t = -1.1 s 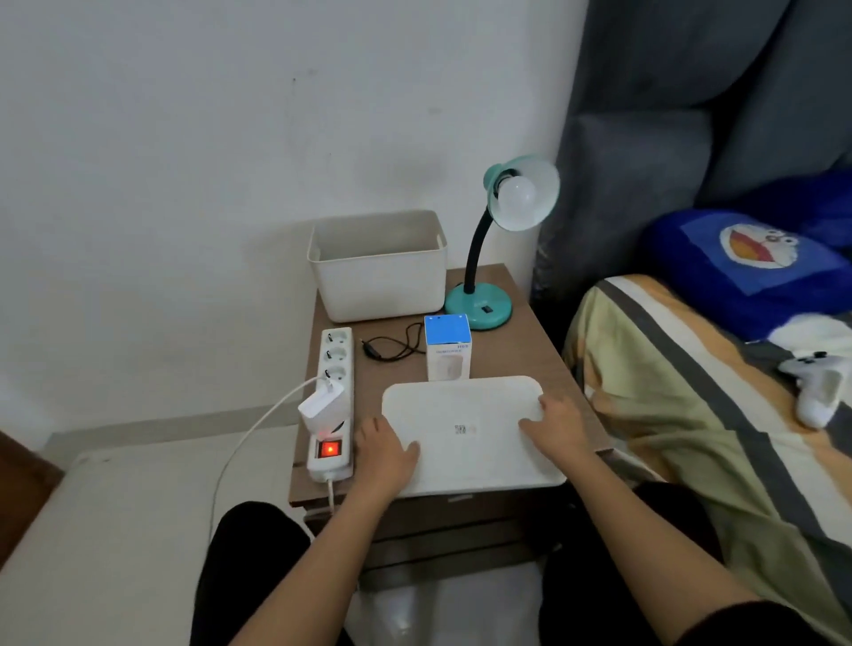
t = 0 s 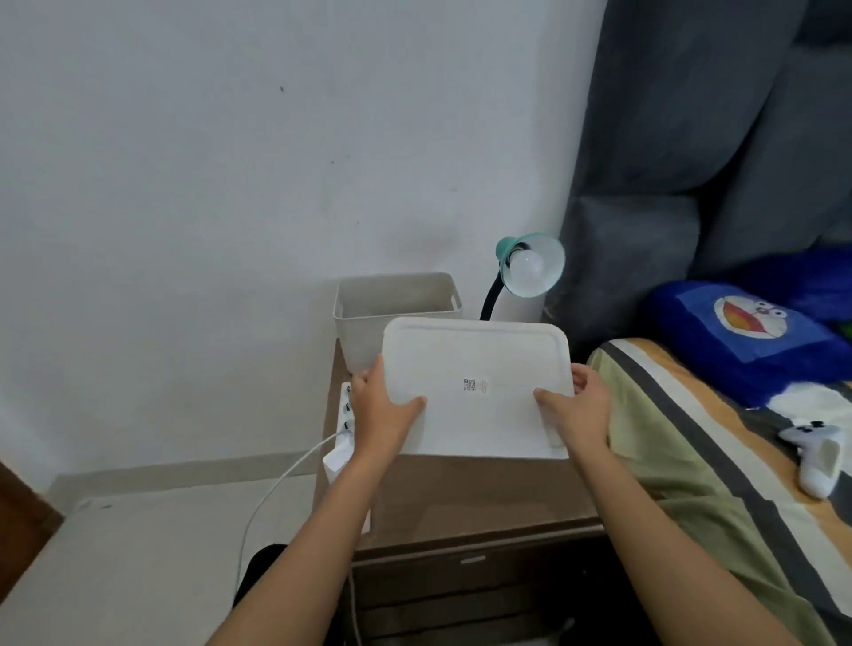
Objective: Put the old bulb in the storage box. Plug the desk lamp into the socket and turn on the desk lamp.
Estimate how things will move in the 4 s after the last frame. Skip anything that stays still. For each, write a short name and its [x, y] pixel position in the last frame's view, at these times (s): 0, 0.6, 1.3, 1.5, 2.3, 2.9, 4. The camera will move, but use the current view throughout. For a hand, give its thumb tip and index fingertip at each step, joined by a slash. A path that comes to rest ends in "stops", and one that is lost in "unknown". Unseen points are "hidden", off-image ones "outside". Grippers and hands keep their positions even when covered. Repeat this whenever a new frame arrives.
white plastic storage box lid: [477, 388] [397, 307] [398, 300] stops
black lamp plug with cord: [386, 403] [386, 403] [386, 403] [386, 403] [386, 403] [386, 400] [387, 364]
left hand: [423, 396]/[391, 352] [349, 312]/[322, 286] [355, 300]/[334, 289] [354, 297]/[333, 288] [347, 312]/[335, 305] [372, 401]/[347, 379] [374, 405]/[342, 381]
right hand: [532, 392]/[560, 370] [444, 310]/[463, 287] [439, 296]/[458, 283] [436, 291]/[457, 280] [428, 298]/[439, 284] [388, 404]/[386, 396] [378, 364]/[377, 367]

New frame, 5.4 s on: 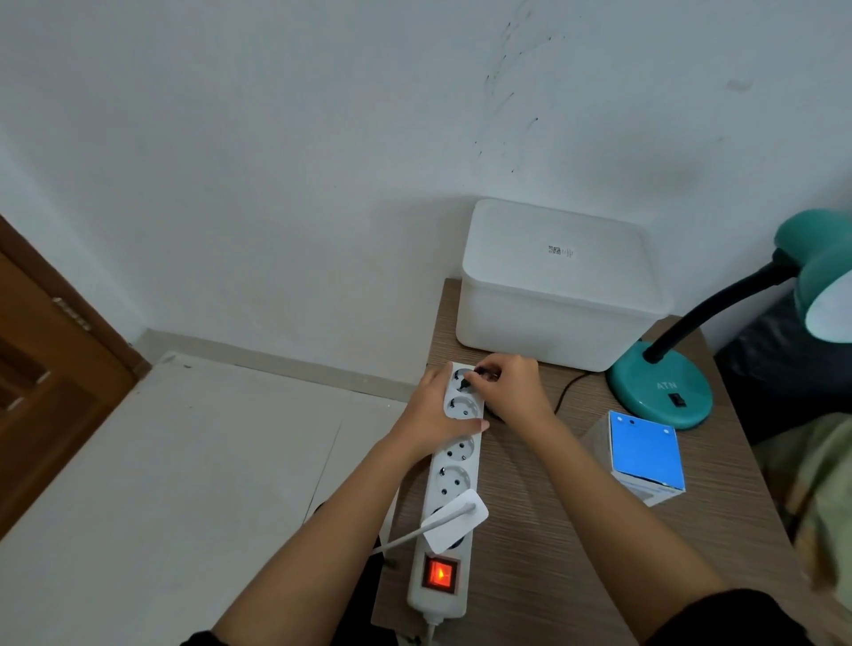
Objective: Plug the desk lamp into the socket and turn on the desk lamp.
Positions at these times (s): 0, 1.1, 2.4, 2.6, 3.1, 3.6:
left hand: [487, 419]/[455, 364] [477, 395]/[467, 363] [691, 409]/[630, 373] [690, 411]/[629, 375] stops
right hand: [467, 371]/[473, 373] [488, 363]/[489, 349] [683, 396]/[700, 374] [681, 398]/[695, 373] [678, 396]/[697, 372] [670, 390]/[696, 377]

